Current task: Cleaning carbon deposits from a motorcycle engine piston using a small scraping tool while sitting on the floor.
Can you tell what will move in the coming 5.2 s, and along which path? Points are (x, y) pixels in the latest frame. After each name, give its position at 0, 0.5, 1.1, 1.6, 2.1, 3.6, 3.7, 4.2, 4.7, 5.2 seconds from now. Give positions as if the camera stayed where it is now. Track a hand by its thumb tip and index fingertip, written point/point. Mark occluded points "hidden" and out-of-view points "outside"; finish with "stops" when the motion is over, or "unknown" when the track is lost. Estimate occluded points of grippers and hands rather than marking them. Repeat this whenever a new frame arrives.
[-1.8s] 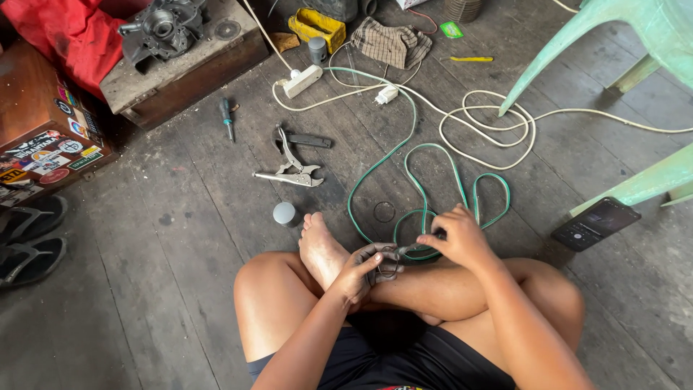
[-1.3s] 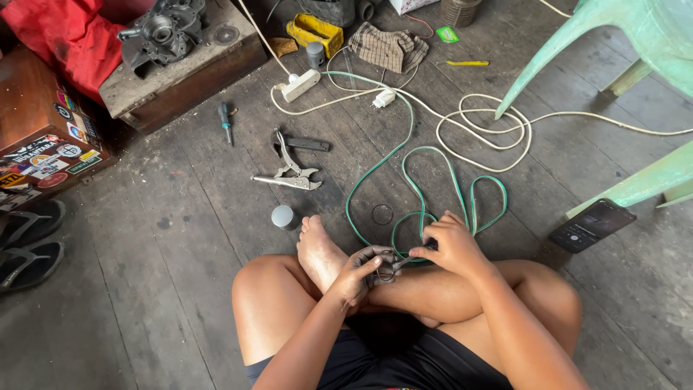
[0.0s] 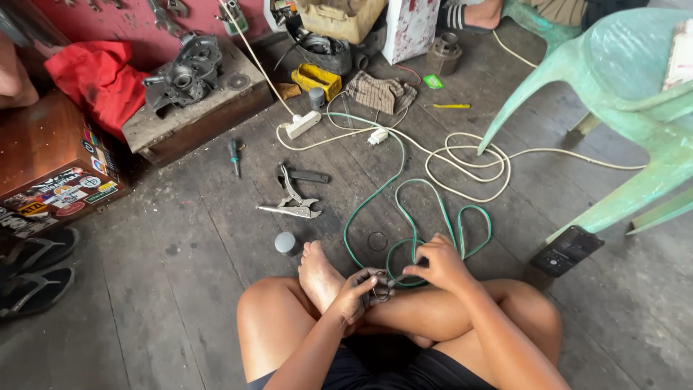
thin metal piston ring: (380, 289) (377, 287) (377, 294) (378, 299) (380, 298) (381, 298) (381, 298) (382, 299) (375, 289) (373, 277)
small dark-handled cleaning brush: (413, 272) (411, 271) (412, 269) (416, 266) (413, 273) (409, 275) (411, 275) (412, 274) (412, 254) (400, 265)
left hand: (376, 277)/(385, 271) (374, 277)/(382, 271) (375, 283)/(384, 279) (374, 285)/(384, 283) (377, 287)/(387, 286) (379, 285)/(386, 287) (378, 285)/(386, 286) (380, 286)/(388, 287) (370, 275)/(382, 273) (360, 265)/(372, 259)
right hand: (405, 274)/(423, 266) (403, 273)/(419, 268) (405, 272)/(421, 267) (406, 271)/(423, 263) (403, 276)/(421, 267) (404, 276)/(421, 266) (404, 275)/(421, 265) (403, 273)/(420, 266) (410, 259)/(413, 260) (405, 276)/(398, 273)

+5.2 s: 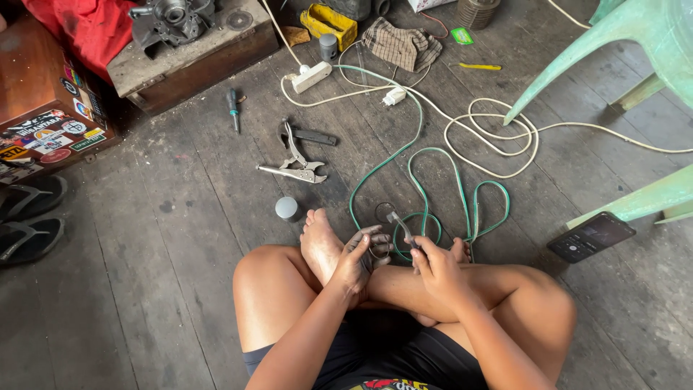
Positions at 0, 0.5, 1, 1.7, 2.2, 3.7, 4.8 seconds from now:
thin metal piston ring: (379, 247) (389, 265) (382, 251) (379, 251) (377, 257) stops
small dark-handled cleaning brush: (410, 237) (400, 264) (404, 256) (401, 253) (400, 271) (391, 265) (392, 275)
left hand: (367, 234)/(379, 227) (383, 254)/(390, 248) (371, 243)/(381, 233) (367, 245)/(378, 237) stops
right hand: (415, 250)/(407, 245) (383, 282)/(385, 243) (399, 262)/(393, 241) (405, 264)/(399, 243) (402, 276)/(396, 260) (391, 273)/(390, 257) (390, 284)/(386, 259)

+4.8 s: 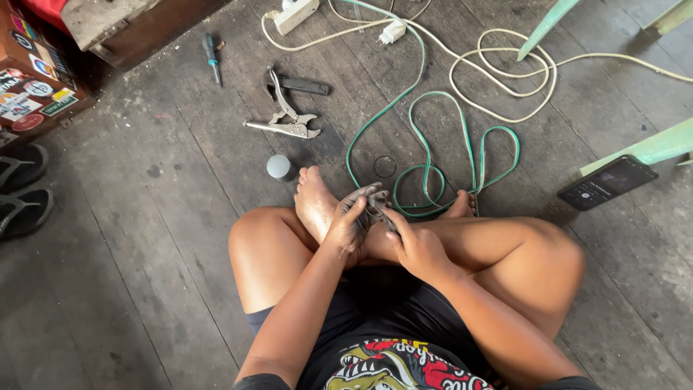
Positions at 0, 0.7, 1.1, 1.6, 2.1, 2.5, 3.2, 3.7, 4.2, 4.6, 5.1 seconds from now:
small dark-handled cleaning brush: (391, 224) (392, 223) (391, 214) (400, 210) (418, 199) (423, 194) (419, 191) (422, 191) (422, 200) (416, 207) (411, 207)
left hand: (363, 196)/(376, 186) (366, 199)/(377, 187) (367, 201)/(377, 190) (364, 199)/(376, 187) (365, 200)/(384, 196) (369, 200)/(386, 201) (371, 200)/(387, 203) (372, 199)/(389, 194) (378, 200)/(388, 189) (377, 203)/(384, 190) (366, 199)/(376, 184)
right hand: (388, 234)/(384, 209) (392, 230)/(385, 203) (389, 224)/(387, 196) (401, 221)/(396, 197) (423, 199)/(419, 191) (427, 197)/(421, 188) (433, 189)/(422, 187) (422, 190)/(416, 189) (427, 197)/(419, 192) (422, 205)/(417, 200) (417, 210)/(413, 204)

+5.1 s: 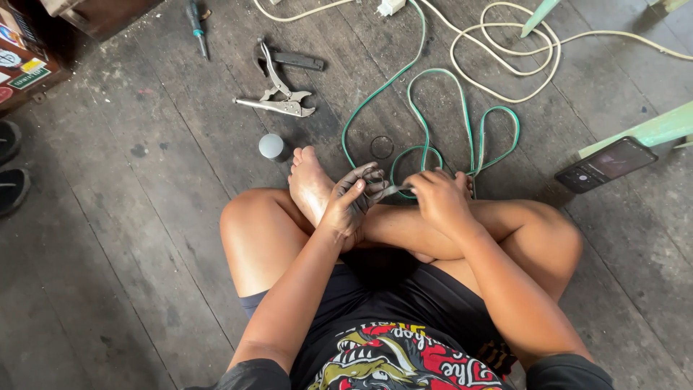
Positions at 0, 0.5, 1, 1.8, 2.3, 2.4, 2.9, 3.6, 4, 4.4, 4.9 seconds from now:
small dark-handled cleaning brush: (408, 187) (410, 187) (407, 188) (413, 183) (398, 190) (395, 193) (390, 202) (394, 201) (394, 199) (390, 197) (398, 206)
right hand: (415, 190)/(411, 184) (414, 190)/(410, 186) (418, 188)/(409, 185) (412, 190)/(413, 188) (399, 205)/(397, 182) (399, 205)/(392, 179) (392, 209)/(383, 182) (396, 211)/(386, 184) (393, 209)/(388, 180) (387, 207)/(385, 177) (399, 218)/(396, 199)

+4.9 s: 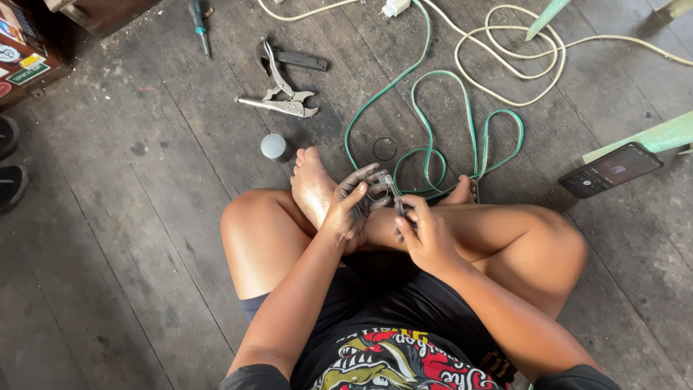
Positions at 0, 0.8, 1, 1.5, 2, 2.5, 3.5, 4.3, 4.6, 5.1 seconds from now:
small dark-handled cleaning brush: (400, 207) (394, 235) (389, 245) (394, 232) (397, 233) (386, 242) (404, 229) (402, 228) (412, 223) (410, 221)
left hand: (365, 182)/(375, 166) (376, 192)/(379, 169) (376, 190)/(379, 168) (378, 192)/(380, 169) (379, 193)/(380, 169) (383, 192)/(382, 168) (388, 198)/(385, 171) (386, 195)/(383, 171) (379, 191)/(381, 169) (375, 187)/(381, 169)
right hand: (401, 219)/(399, 200) (392, 240)/(390, 230) (387, 247)/(385, 242) (389, 240)/(383, 230) (392, 245)/(390, 242) (389, 253)/(384, 249) (388, 245)/(387, 246) (391, 243)/(390, 241) (401, 235)/(401, 233) (403, 232)/(402, 234)

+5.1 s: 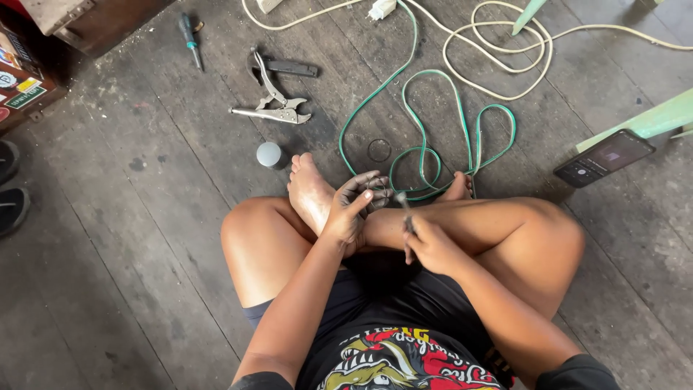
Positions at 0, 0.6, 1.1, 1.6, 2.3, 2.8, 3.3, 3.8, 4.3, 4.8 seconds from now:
thin metal piston ring: (378, 191) (380, 188) (390, 212) (396, 209) (393, 205) (378, 195) (391, 196) (389, 200) (390, 201) (394, 204)
small dark-handled cleaning brush: (409, 223) (407, 225) (400, 210) (406, 199) (405, 200) (410, 208) (407, 205) (400, 216) (403, 222) (404, 221)
left hand: (372, 191)/(377, 173) (372, 189)/(378, 170) (385, 197)/(396, 190) (392, 212)/(400, 194) (388, 204)/(398, 193) (367, 189)/(382, 172) (382, 201)/(389, 179) (383, 204)/(389, 182) (384, 204)/(391, 184) (388, 205)/(394, 184)
right hand: (403, 234)/(402, 236) (401, 236)/(401, 238) (380, 233)/(393, 190) (382, 224)/(401, 191) (388, 221)/(400, 188) (404, 212)/(401, 195) (399, 209)/(402, 192) (395, 217)/(399, 204) (397, 221)/(403, 210) (398, 221)/(401, 211)

